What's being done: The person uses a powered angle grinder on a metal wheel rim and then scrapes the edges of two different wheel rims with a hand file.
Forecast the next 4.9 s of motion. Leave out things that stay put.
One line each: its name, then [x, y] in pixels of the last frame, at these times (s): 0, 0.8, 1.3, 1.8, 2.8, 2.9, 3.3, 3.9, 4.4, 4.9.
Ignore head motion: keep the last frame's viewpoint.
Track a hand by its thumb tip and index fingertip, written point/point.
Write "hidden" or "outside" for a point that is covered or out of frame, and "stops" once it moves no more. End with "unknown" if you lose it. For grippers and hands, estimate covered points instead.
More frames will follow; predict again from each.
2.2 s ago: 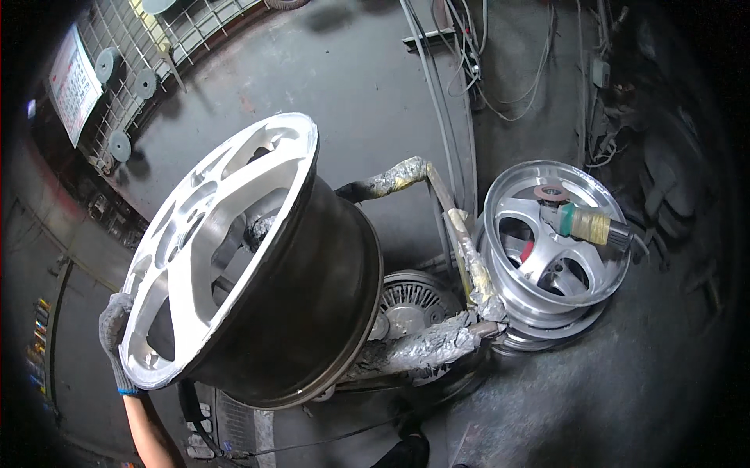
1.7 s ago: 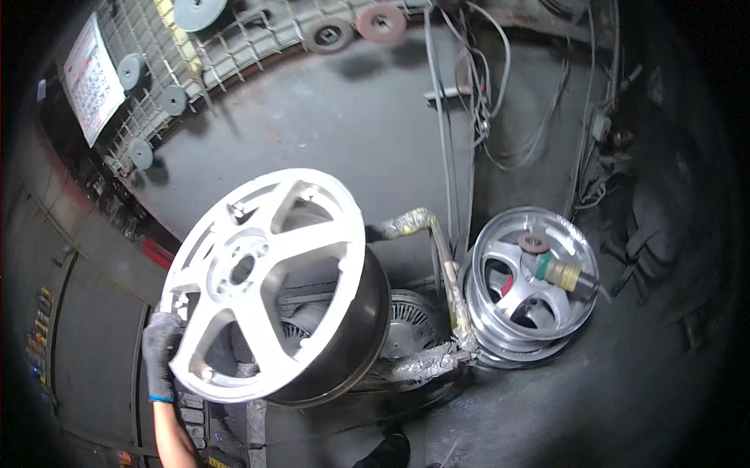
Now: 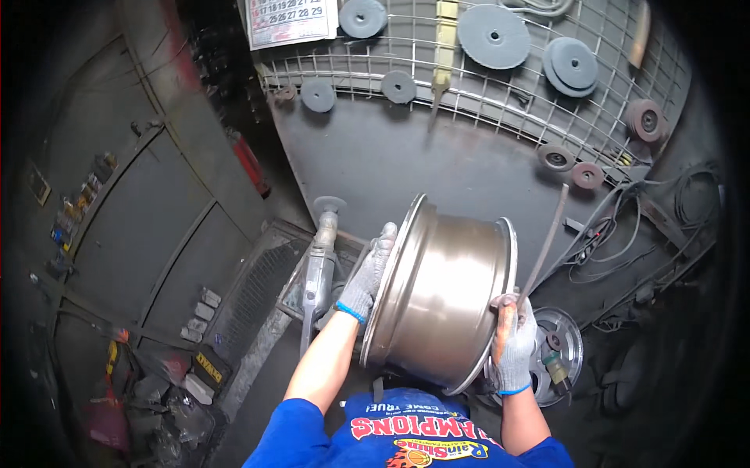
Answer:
bronze and silver alloy wheel rim: [441, 295] [447, 302] [441, 302] [445, 303] [445, 303] [442, 305] [435, 309] [441, 282] [464, 249] [426, 278]
hand file with yellow and black handle: [539, 264] [543, 268] [531, 285] [448, 326] [575, 307] [584, 323] [569, 375] [527, 354] [564, 286] [552, 219]
left hand: [384, 237]/[397, 243] [392, 333]/[381, 334] [392, 293]/[389, 286] [367, 277]/[372, 271] [482, 271]/[516, 231] [477, 320]/[526, 295] [474, 348]/[493, 308] [427, 266]/[421, 236] [465, 191]/[422, 194] [369, 222]/[352, 247]
right hand: [503, 301]/[496, 300] [510, 307]/[503, 308] [529, 335]/[531, 324] [491, 374]/[485, 337] [516, 364]/[526, 360] [520, 375]/[527, 373] [509, 402]/[515, 394] [488, 376]/[492, 373] [532, 309]/[523, 299] [517, 258]/[512, 248]

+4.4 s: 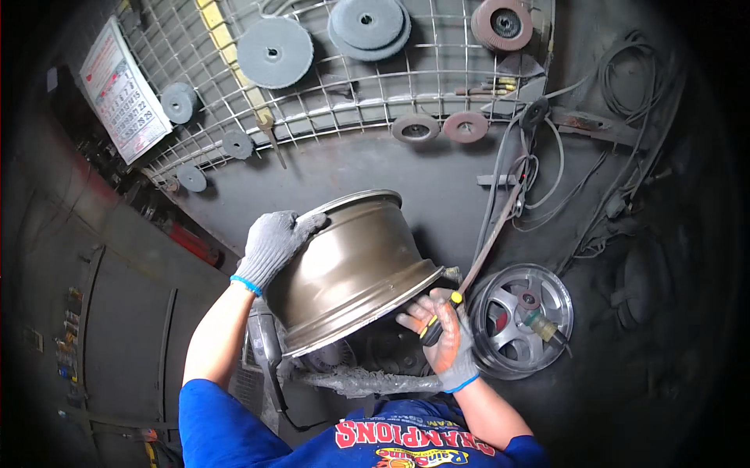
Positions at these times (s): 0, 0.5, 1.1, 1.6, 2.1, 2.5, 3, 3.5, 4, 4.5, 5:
bronze and silver alloy wheel rim: [348, 271] [316, 315] [305, 323] [286, 318] [286, 318] [286, 318] [307, 313] [310, 313] [295, 311] stops
hand file with yellow and black handle: [478, 264] [416, 207] [399, 265] [387, 315] [363, 318] [361, 333] [376, 340] [372, 309] [368, 347] [358, 340] [372, 346]
left hand: [321, 218]/[291, 235] [250, 285]/[254, 307] [256, 382]/[267, 386] [239, 330]/[233, 318] [293, 287]/[288, 286] [287, 317]/[284, 316] [258, 386]/[257, 383] [249, 355]/[262, 368] [293, 336]/[284, 328] [277, 328]/[273, 327] [286, 334]/[290, 336]
right hand: [443, 306]/[433, 296] [387, 268]/[382, 258] [398, 324]/[397, 310] [436, 357]/[429, 327] [442, 356]/[424, 320] [437, 354]/[406, 331] [446, 375]/[429, 350] [439, 374]/[430, 344] [439, 362]/[429, 355] [428, 348]/[420, 345] [441, 358]/[423, 340]

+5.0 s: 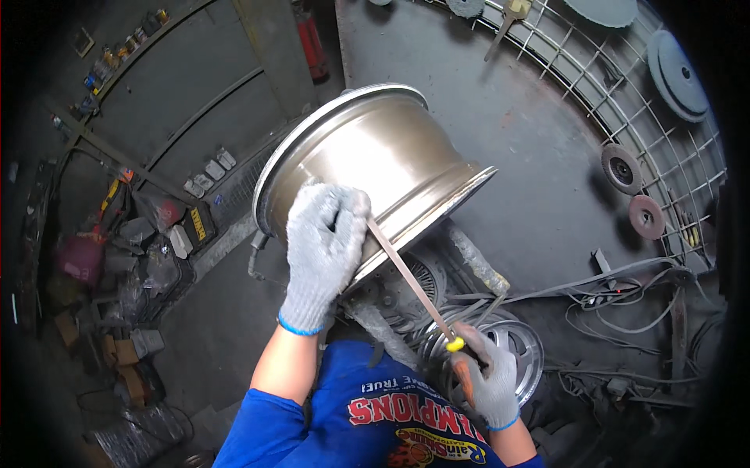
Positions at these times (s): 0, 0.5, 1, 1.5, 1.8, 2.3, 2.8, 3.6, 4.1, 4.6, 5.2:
bronze and silver alloy wheel rim: [375, 181] [375, 181] [375, 181] [375, 181] [375, 181] [375, 181] [375, 181] [374, 195] [364, 196] [366, 191] [339, 169]
hand file with yellow and black handle: [420, 292] [415, 286] [421, 292] [427, 290] [419, 279] [426, 289] [433, 289] [462, 222] [488, 193] [427, 112] [367, 74]
left hand: [356, 197]/[355, 202] [348, 188]/[342, 203] [349, 198]/[348, 203] [355, 197]/[347, 194] [342, 188]/[339, 190] [361, 197]/[353, 203] [368, 188]/[356, 198] [280, 134]/[275, 156] [265, 141]/[264, 151] [295, 125]/[278, 151] [270, 109]/[260, 135]
right hand: [450, 359]/[455, 328] [455, 346]/[454, 321] [463, 351]/[461, 326] [468, 343]/[465, 319] [463, 339]/[461, 311] [464, 355]/[465, 323] [463, 352]/[466, 321] [494, 307]/[499, 273] [490, 286]/[508, 250] [449, 198]/[461, 164] [413, 150]/[418, 121]

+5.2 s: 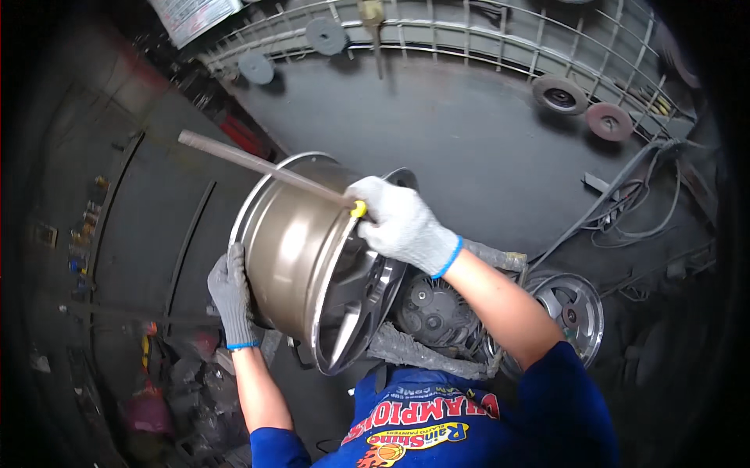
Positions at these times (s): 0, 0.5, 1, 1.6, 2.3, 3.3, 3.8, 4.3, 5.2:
bronze and silver alloy wheel rim: [319, 257] [324, 253] [324, 253] [325, 257] [328, 256] [335, 248] stops
hand file with yellow and black handle: [287, 177] [299, 174] [288, 192] [305, 186] [322, 185] [361, 300] [348, 285] [377, 302] [363, 284]
left hand: [235, 240]/[241, 262] [240, 248]/[241, 270] [234, 254]/[238, 271] [236, 273]/[244, 282] [244, 268]/[249, 284] [289, 269]/[284, 265] [268, 252]/[268, 249] [304, 267]/[296, 265] [280, 248]/[276, 255]
right hand: [364, 216]/[353, 189] [375, 222]/[363, 199] [372, 226]/[360, 200] [373, 225]/[360, 196] [386, 223]/[370, 193] [439, 348]/[425, 310] [419, 324]/[397, 286] [460, 354]/[439, 323] [451, 329]/[426, 300]

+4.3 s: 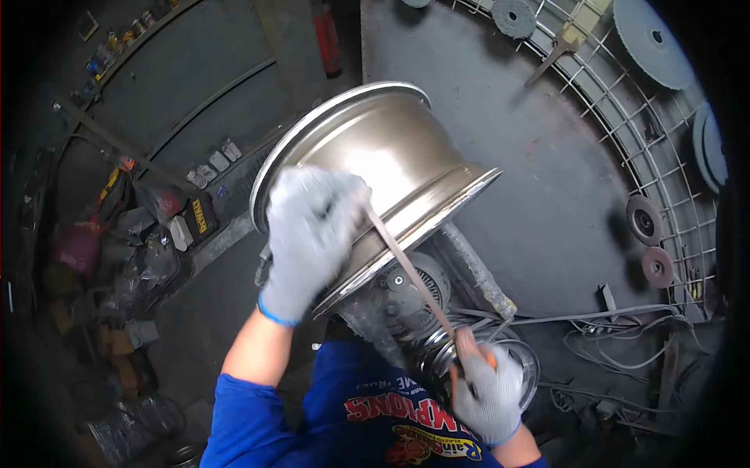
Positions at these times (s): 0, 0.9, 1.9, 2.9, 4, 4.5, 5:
hand file with yellow and black handle: [415, 277] [412, 250] [418, 218] [436, 257] [435, 207] [436, 196] [430, 195]
left hand: [363, 196]/[351, 187] [349, 159]/[335, 163] [360, 129]/[337, 142] [390, 156]/[371, 165] [391, 122]/[368, 131] [381, 108]/[354, 118] [374, 98]/[346, 112]
right hand: [448, 367]/[455, 330] [455, 340]/[456, 301] [461, 324]/[462, 301] [478, 349]/[479, 304] [479, 319]/[484, 267] [472, 307]/[482, 249] [466, 306]/[469, 254]

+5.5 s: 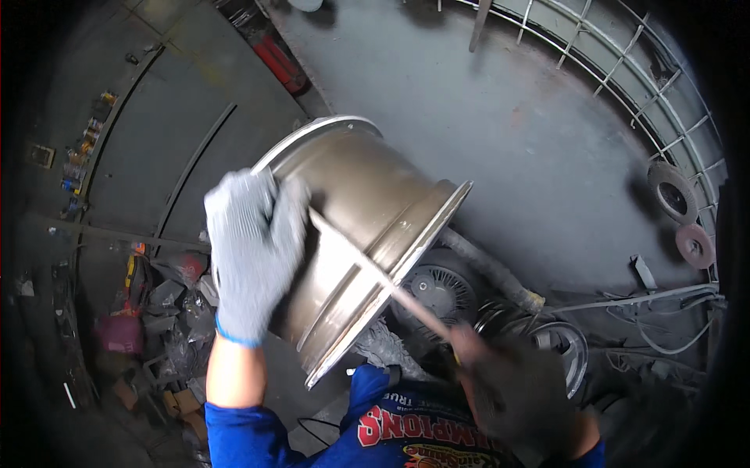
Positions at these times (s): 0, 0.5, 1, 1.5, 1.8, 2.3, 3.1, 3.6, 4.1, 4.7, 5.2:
hand file with yellow and black handle: [389, 285] [407, 308] [419, 333] [426, 336] [389, 264] [413, 287] [398, 353] [386, 349] [370, 325] [357, 317] [370, 334]
left hand: [305, 182]/[281, 217] [317, 207]/[298, 232] [344, 223]/[322, 243] [351, 222]/[328, 240] [268, 168]/[258, 168] [245, 217]/[237, 245] [328, 287]/[299, 282] [323, 283]/[306, 275] [279, 246]/[278, 253] [256, 227]/[252, 243] [276, 243]/[267, 263]
right hand: [466, 382]/[456, 338] [465, 391]/[460, 347] [477, 402]/[471, 360] [487, 408]/[481, 364] [458, 366]/[460, 314] [466, 384]/[468, 344] [474, 422]/[468, 391] [460, 418]/[453, 388] [445, 395]/[432, 363] [432, 385]/[416, 347] [445, 399]/[435, 367]

